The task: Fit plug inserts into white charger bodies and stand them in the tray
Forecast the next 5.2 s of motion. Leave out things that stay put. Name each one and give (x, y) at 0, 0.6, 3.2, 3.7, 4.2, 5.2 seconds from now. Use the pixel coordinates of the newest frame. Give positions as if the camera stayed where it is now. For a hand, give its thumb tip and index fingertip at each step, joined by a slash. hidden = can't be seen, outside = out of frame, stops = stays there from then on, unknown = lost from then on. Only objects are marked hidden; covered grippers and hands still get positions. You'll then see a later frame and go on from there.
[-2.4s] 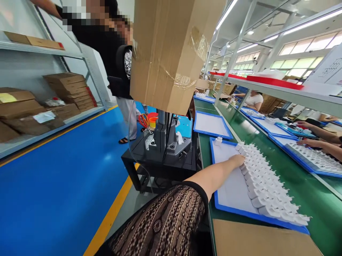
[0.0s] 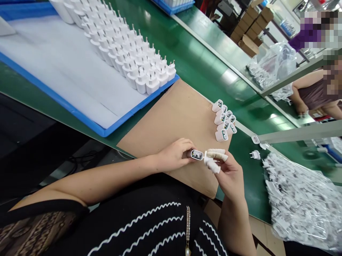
white two-pin plug insert: (207, 157) (198, 155) hidden hidden hidden hidden
white charger body: (217, 105) (217, 105) hidden hidden (195, 144) (195, 145)
white two-pin plug insert: (255, 154) (255, 154) (243, 160) (233, 149) (242, 165) (202, 146)
right hand: (208, 162)/(208, 153) (208, 158)/(201, 161) (245, 165)/(245, 164) (231, 152)/(237, 151) (248, 168)/(240, 159) (210, 151)/(203, 152)

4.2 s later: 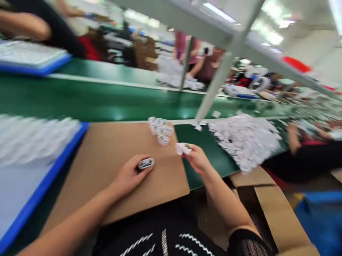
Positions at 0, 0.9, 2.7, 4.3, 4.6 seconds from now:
white charger body: (146, 164) (126, 167) hidden hidden hidden
white two-pin plug insert: (181, 149) (140, 162) hidden hidden hidden
white two-pin plug insert: hidden hidden (179, 141) (244, 220) (251, 207)
left hand: (156, 162)/(154, 153) (144, 167)/(142, 166) (151, 131)/(159, 117) unknown
right hand: (178, 149)/(176, 147) (151, 160)/(145, 166) (181, 144)/(179, 137) (244, 218)/(245, 220) (251, 211)/(253, 206)

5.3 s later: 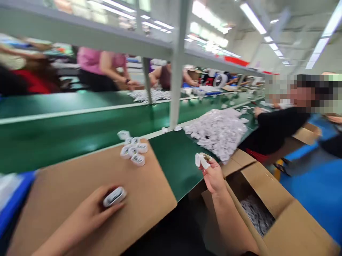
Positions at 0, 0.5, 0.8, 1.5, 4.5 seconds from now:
white two-pin plug insert: (199, 160) (134, 173) (110, 188) (106, 194) hidden
left hand: (129, 195)/(125, 185) (119, 196)/(118, 191) (117, 197)/(118, 190) (117, 198)/(116, 195) unknown
right hand: (201, 160)/(199, 155) (133, 175)/(135, 168) (109, 194)/(110, 183) (112, 188)/(106, 191) (179, 130)/(179, 129)

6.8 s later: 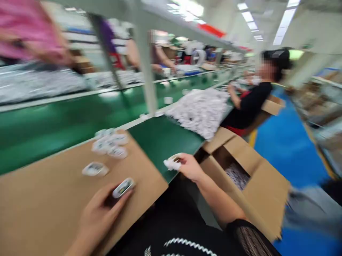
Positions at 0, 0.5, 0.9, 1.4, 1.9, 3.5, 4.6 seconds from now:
white charger body: (123, 188) (115, 184) (111, 185) (105, 191) (111, 188) hidden hidden
white two-pin plug insert: (171, 164) (121, 173) (110, 178) (104, 187) (113, 184) hidden hidden
white two-pin plug insert: hidden hidden hidden hidden hidden (148, 127) (132, 142)
left hand: (129, 191)/(126, 182) (119, 189)/(118, 182) (115, 188)/(113, 184) (112, 188)/(112, 182) (116, 187)/(116, 183) unknown
right hand: (165, 168)/(167, 162) (121, 175)/(121, 170) (105, 181)/(111, 172) (114, 178)/(101, 184) (120, 178)/(112, 183) (148, 128)/(148, 125) (133, 144)/(132, 141)

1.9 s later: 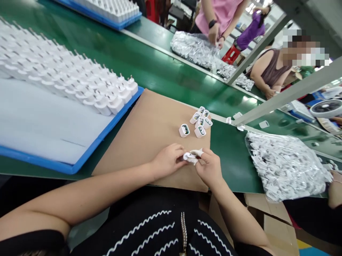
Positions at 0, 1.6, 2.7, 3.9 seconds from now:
white charger body: hidden hidden (195, 150) (187, 153)
white two-pin plug insert: hidden (228, 136) (222, 142) (193, 151)
right hand: (197, 158)/(191, 155) (229, 136)/(229, 133) (223, 146)/(221, 141) (203, 153)/(196, 157)

